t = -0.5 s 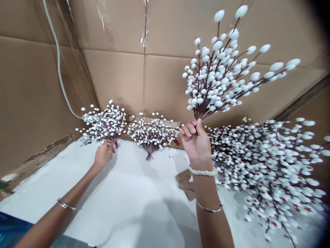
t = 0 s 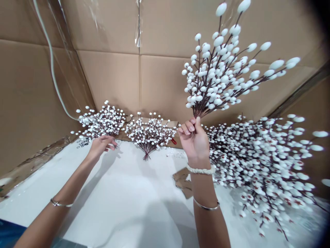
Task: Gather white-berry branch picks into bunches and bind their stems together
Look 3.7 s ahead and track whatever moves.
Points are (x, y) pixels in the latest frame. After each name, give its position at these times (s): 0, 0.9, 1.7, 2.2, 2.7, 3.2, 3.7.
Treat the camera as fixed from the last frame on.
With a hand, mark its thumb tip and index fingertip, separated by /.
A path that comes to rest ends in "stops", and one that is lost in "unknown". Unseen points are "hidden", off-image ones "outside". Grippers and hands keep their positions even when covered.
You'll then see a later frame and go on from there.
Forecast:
large bunch of white-berry picks: (219, 74) (201, 77) (164, 83) (159, 85) (156, 84) stops
left hand: (116, 137)/(114, 140) (129, 137)/(126, 138) (155, 126)/(154, 125) (155, 127)/(153, 125) (157, 129)/(148, 126) (155, 124)/(146, 127) (156, 125)/(150, 131)
right hand: (198, 116)/(194, 124) (184, 116)/(183, 124) (163, 122)/(158, 131) (159, 124)/(154, 134) (157, 126)/(153, 136) (155, 126)/(151, 136) (155, 126)/(150, 135)

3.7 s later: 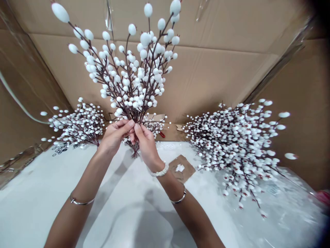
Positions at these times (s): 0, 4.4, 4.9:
large bunch of white-berry picks: (131, 77) hidden outside

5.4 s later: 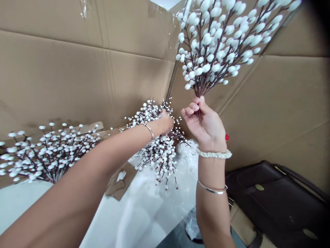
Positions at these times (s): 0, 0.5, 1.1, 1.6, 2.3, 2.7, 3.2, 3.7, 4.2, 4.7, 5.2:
large bunch of white-berry picks: (217, 45) (216, 39) (178, 16) (171, 29) outside outside hidden hidden hidden hidden outside
tied bunch of white-berry picks: (152, 114) (147, 103) (109, 95) (124, 117) (103, 90) outside hidden hidden hidden hidden hidden
left hand: (170, 131)/(172, 125) (161, 120)/(170, 109) (119, 99)/(127, 77) (133, 117)/(137, 99) (108, 96)/(98, 68) (16, 107)/outside unknown
right hand: (199, 91)/(197, 103) (200, 89)/(197, 101) (171, 78)/(169, 91) (164, 83)/(161, 93) outside/(117, 33) outside unknown

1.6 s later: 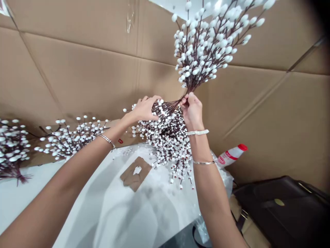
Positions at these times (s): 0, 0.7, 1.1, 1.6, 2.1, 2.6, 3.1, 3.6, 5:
large bunch of white-berry picks: (206, 45) (169, 13) outside hidden hidden outside outside (31, 65) (91, 61)
tied bunch of white-berry picks: (152, 116) (144, 92) (88, 88) outside hidden outside outside stops
left hand: (157, 117)/(161, 101) (142, 97)/(137, 73) (86, 100)/(77, 57) unknown
right hand: (190, 90)/(187, 98) (172, 18)/(166, 49) outside/(106, 8) unknown

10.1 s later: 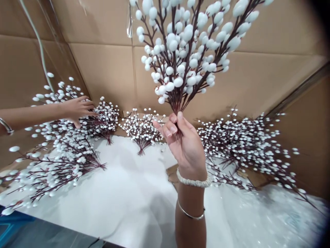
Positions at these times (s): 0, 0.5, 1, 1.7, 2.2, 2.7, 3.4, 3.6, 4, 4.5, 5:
large bunch of white-berry picks: (186, 50) (186, 50) (178, 50) (137, 70) (134, 67) (136, 65) (138, 72) (135, 72) (129, 73) (129, 76) (143, 79)
tied bunch of white-berry picks: hidden (55, 121) (82, 115) stops
right hand: (178, 109)/(176, 122) (179, 108)/(177, 121) (169, 108)/(165, 119) (140, 115)/(137, 125) (137, 116)/(140, 122) (137, 115)/(136, 121) (139, 120)/(136, 128) (140, 122)/(138, 131) (189, 113)/(175, 119) (174, 114)/(169, 115) (145, 119)/(149, 117)

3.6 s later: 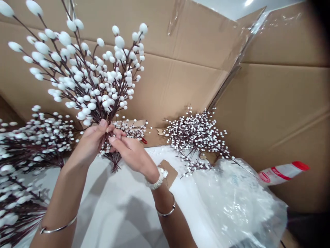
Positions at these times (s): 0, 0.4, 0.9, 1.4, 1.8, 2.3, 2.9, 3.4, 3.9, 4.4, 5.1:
large bunch of white-berry picks: (93, 76) (84, 77) (84, 81) (105, 85) (149, 95) (150, 98) (162, 98) (171, 100) stops
left hand: (111, 122)/(110, 134) (105, 118)/(108, 134) (106, 118)/(110, 134) (122, 125)/(121, 138) (135, 141)/(134, 151) (141, 139)/(134, 154) (142, 146)/(139, 149) (142, 163)/(140, 152) (138, 149)/(139, 148) (139, 142)/(140, 141) (138, 139)/(134, 139)
right hand: (111, 139)/(109, 150) (165, 120)/(152, 128) (149, 122)/(143, 124) (117, 133)/(120, 128) (119, 140)/(112, 141) (123, 132)/(114, 136) (126, 127)/(138, 142) (138, 121)/(150, 136) (137, 122)/(137, 117) (139, 122)/(138, 117) (137, 125)/(135, 118)

